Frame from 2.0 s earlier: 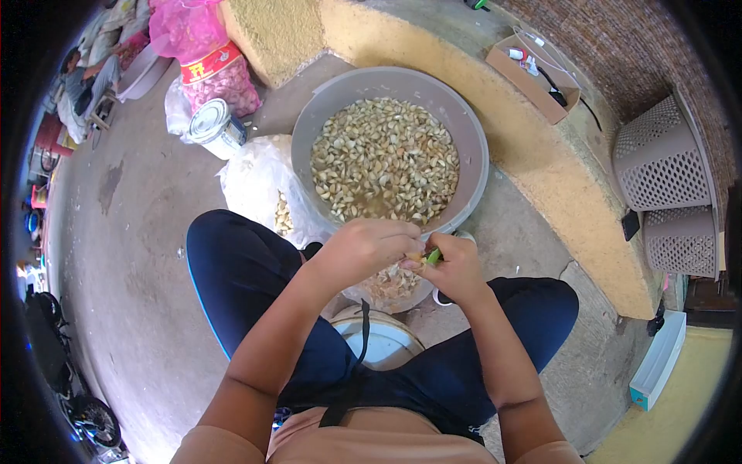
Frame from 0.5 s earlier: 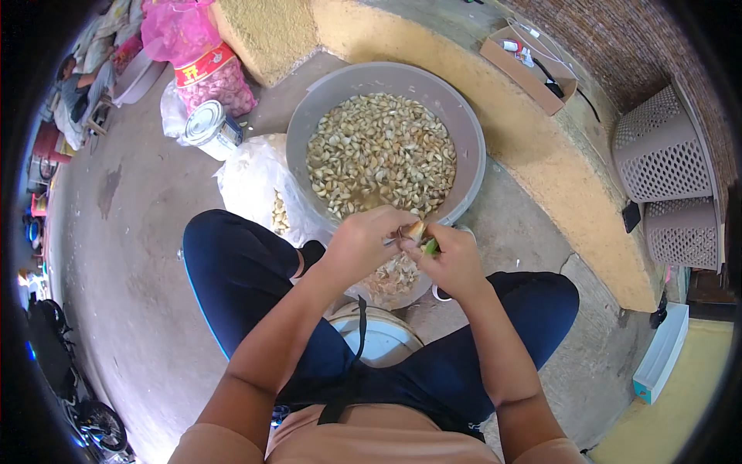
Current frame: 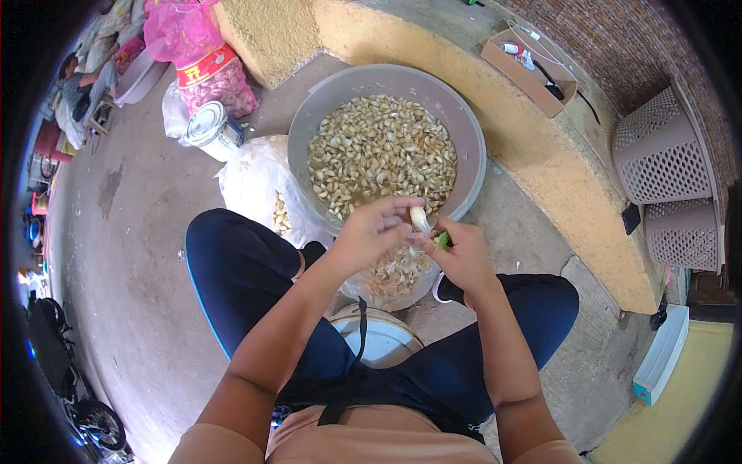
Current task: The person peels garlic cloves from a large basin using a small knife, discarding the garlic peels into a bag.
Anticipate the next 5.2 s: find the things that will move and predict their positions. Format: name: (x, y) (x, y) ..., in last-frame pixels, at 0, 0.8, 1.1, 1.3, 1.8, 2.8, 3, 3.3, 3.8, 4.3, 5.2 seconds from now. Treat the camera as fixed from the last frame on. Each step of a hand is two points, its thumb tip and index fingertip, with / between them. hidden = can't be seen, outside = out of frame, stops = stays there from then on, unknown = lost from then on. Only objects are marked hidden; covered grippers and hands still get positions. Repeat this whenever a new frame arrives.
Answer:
yellow-green utility knife: (443, 240) (422, 257) (418, 260) (444, 252) (436, 265) (447, 268) (449, 268) (450, 267) (447, 267) (444, 247) (451, 259)
garlic clove: (419, 217) (408, 208) (413, 215) (414, 216) (426, 218) (431, 230) (430, 233) (433, 236) (429, 235) (423, 224) (429, 225)
left hand: (413, 226)/(421, 202) (406, 215)/(408, 198) (406, 213)/(412, 207) (407, 213)/(412, 209) (415, 229)/(421, 218) (416, 224)/(418, 216) (419, 221)/(421, 211) (428, 243)/(435, 231) (425, 234)/(424, 227) (416, 225)/(413, 218) (422, 228)/(419, 224)
right hand: (419, 243)/(433, 236) (427, 272)/(431, 258) (425, 270)/(428, 261) (429, 242)/(431, 236) (433, 219)/(432, 223) (437, 228)/(430, 230) (438, 231)/(429, 233) (437, 231)/(431, 227) (434, 226)/(428, 228) (423, 229)/(423, 225) (435, 220)/(436, 229)

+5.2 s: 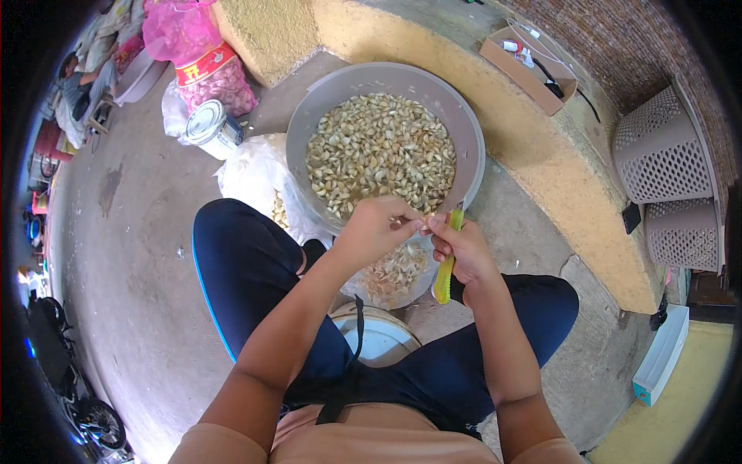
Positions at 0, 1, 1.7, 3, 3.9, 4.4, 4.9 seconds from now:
yellow-green utility knife: (448, 258) (445, 254) (449, 250) (436, 197) (456, 171) (458, 169) (458, 139)
handful of garlic cloves: hidden hidden hidden hidden hidden (412, 204) (410, 148)
left hand: (418, 226)/(415, 222) (411, 208)/(414, 208) (393, 258)/(389, 256) (381, 234)/(380, 233) (420, 200)/(416, 182) (417, 209)/(417, 207) (413, 131)/(427, 136)
right hand: (431, 218)/(432, 227) (424, 227)/(423, 219) (424, 227)/(427, 220) (427, 204)/(434, 197) (452, 176)/(458, 171) (454, 177)/(460, 171) (440, 144)/(446, 139)

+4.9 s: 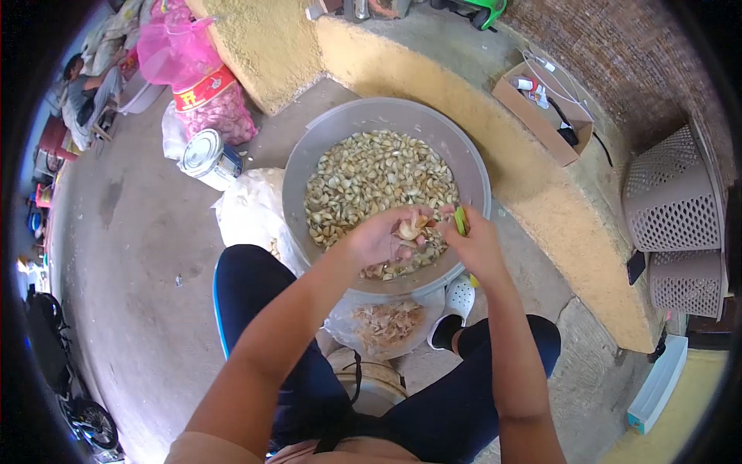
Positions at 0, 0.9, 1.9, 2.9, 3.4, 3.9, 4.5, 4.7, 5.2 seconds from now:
yellow-green utility knife: (461, 224) (428, 314) (392, 319) (409, 295) (402, 317) (435, 310) (449, 291) (430, 300) (426, 311)
handful of garlic cloves: (408, 230) (383, 304) (375, 264) (382, 270) (374, 268) (387, 279) (388, 298) (382, 306) (376, 298)
left hand: (413, 211)/(429, 215) (387, 303)/(410, 272) (365, 243)/(384, 233) (378, 255)/(390, 240) (375, 256)/(384, 238) (397, 281)/(404, 257) (404, 271)/(412, 285) (402, 269)/(409, 295) (394, 271)/(403, 284)
right hand: (441, 231)/(449, 221) (405, 282)/(409, 277) (395, 324)/(396, 320) (397, 297)/(406, 284) (404, 326)/(410, 315) (413, 283)/(414, 279) (425, 285)/(428, 276) (419, 303)/(419, 286) (407, 311)/(421, 302)

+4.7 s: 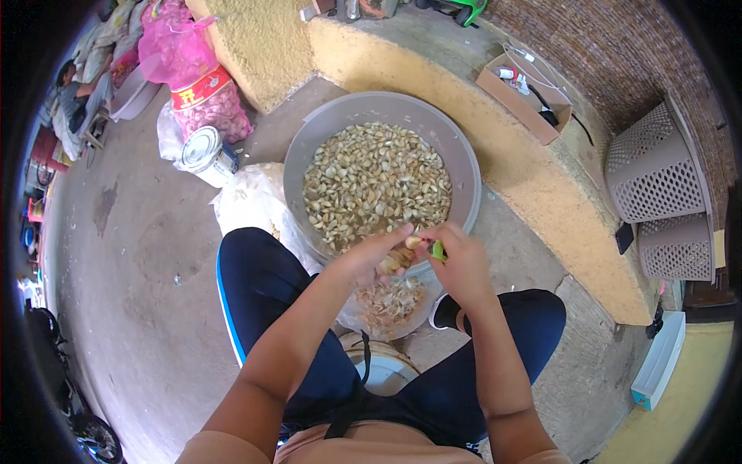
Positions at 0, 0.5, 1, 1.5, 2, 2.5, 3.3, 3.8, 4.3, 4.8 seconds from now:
yellow-green utility knife: (438, 249) (435, 260) (433, 253) (434, 247) (434, 248) (430, 250) (424, 247) (440, 253) (425, 260) (419, 274)
handful of garlic cloves: (393, 262) (388, 252) (394, 258) (392, 256) (392, 258) (391, 260) (397, 258) (394, 269) (395, 256) (381, 240)
garlic clove: (413, 242) (407, 240) (415, 249) (416, 241) (416, 243) (415, 237) (413, 230) (421, 252) (415, 225) (393, 204)
left hand: (409, 225)/(416, 251) (403, 224)/(411, 238) (410, 233)/(419, 241) (410, 229)/(417, 234) (410, 229)/(417, 237) (411, 233)/(415, 242) (403, 224)/(411, 230) (419, 246)/(419, 265) (407, 218)/(422, 235) (387, 208)/(393, 211)
right hand: (428, 255)/(427, 236) (418, 260)/(430, 253) (407, 263)/(427, 256) (406, 250)/(427, 254) (405, 256)/(434, 255) (406, 250)/(432, 256) (403, 248)/(429, 252) (420, 263)/(446, 256) (406, 271)/(431, 262) (406, 287)/(429, 279)

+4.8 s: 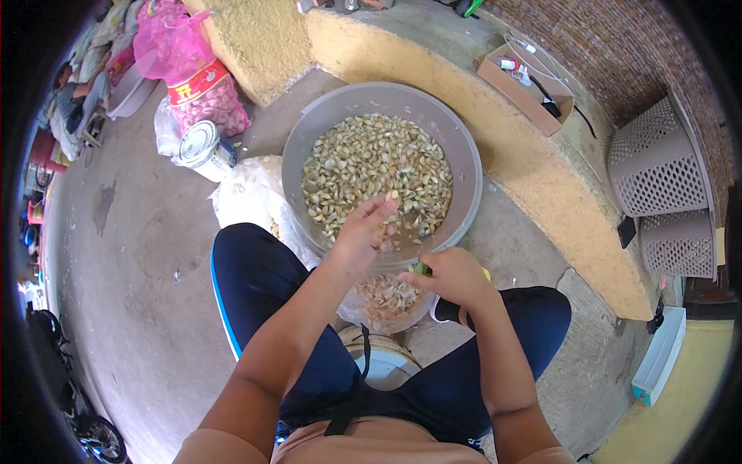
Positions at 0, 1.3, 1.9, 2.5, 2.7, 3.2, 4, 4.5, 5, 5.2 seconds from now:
yellow-green utility knife: (420, 268) (445, 244) (447, 265) (448, 260) (445, 261) (440, 267) (452, 268) (342, 220) (395, 221) (470, 214)
handful of garlic cloves: (381, 233) (398, 232) (395, 228) (394, 233) (393, 233) (392, 235) hidden hidden hidden hidden
garlic clove: (393, 196) (426, 238) (423, 236) (426, 227) (428, 228) (419, 234) (425, 239) hidden hidden hidden
left hand: (387, 200)/(393, 202) (418, 237)/(416, 233) (411, 233)/(409, 229) (415, 235)/(411, 236) (414, 233)/(413, 236) (411, 237)/(406, 234) (403, 290)/(394, 284) (409, 307)/(407, 305) (418, 288)/(421, 284) (420, 264)/(419, 261)
right hand: (407, 281)/(431, 272) (422, 249)/(436, 248) (426, 242)/(425, 233) (430, 233)/(432, 224) (433, 231)/(427, 224) (430, 230)/(424, 229) (429, 242)/(427, 234) (332, 232)/(342, 230) (369, 187)/(371, 194) (449, 180)/(450, 182)

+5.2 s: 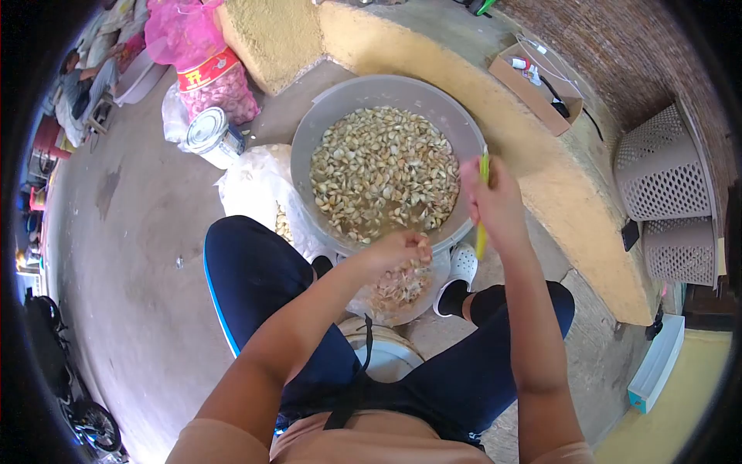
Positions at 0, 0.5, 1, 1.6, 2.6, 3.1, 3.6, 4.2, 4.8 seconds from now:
yellow-green utility knife: (482, 203) (460, 249) (453, 225) (462, 227) (442, 230) (460, 231) (459, 245) (475, 231) (454, 228)
handful of garlic cloves: hidden (408, 241) (406, 234) (408, 215) (411, 219) (411, 218) (393, 206) (404, 218) (405, 223)
garlic clove: (423, 242) (427, 217) (432, 214) (432, 217) (429, 213) (434, 211) (418, 199) (432, 214) (431, 219)
left hand: (428, 253)/(427, 251) (424, 221)/(431, 208) (425, 217)/(428, 204) (430, 228)/(425, 212) (423, 226)/(415, 210) (427, 224)/(427, 205) (419, 213)/(411, 196) (432, 228)/(428, 216) (434, 233)/(425, 223)
right hand: (463, 168)/(464, 171) (435, 240)/(442, 238) (433, 224)/(441, 221) (444, 219)/(448, 222) (424, 228)/(442, 234) (439, 222)/(441, 228) (445, 253)/(459, 251) (453, 226)/(454, 212) (444, 231)/(449, 217)

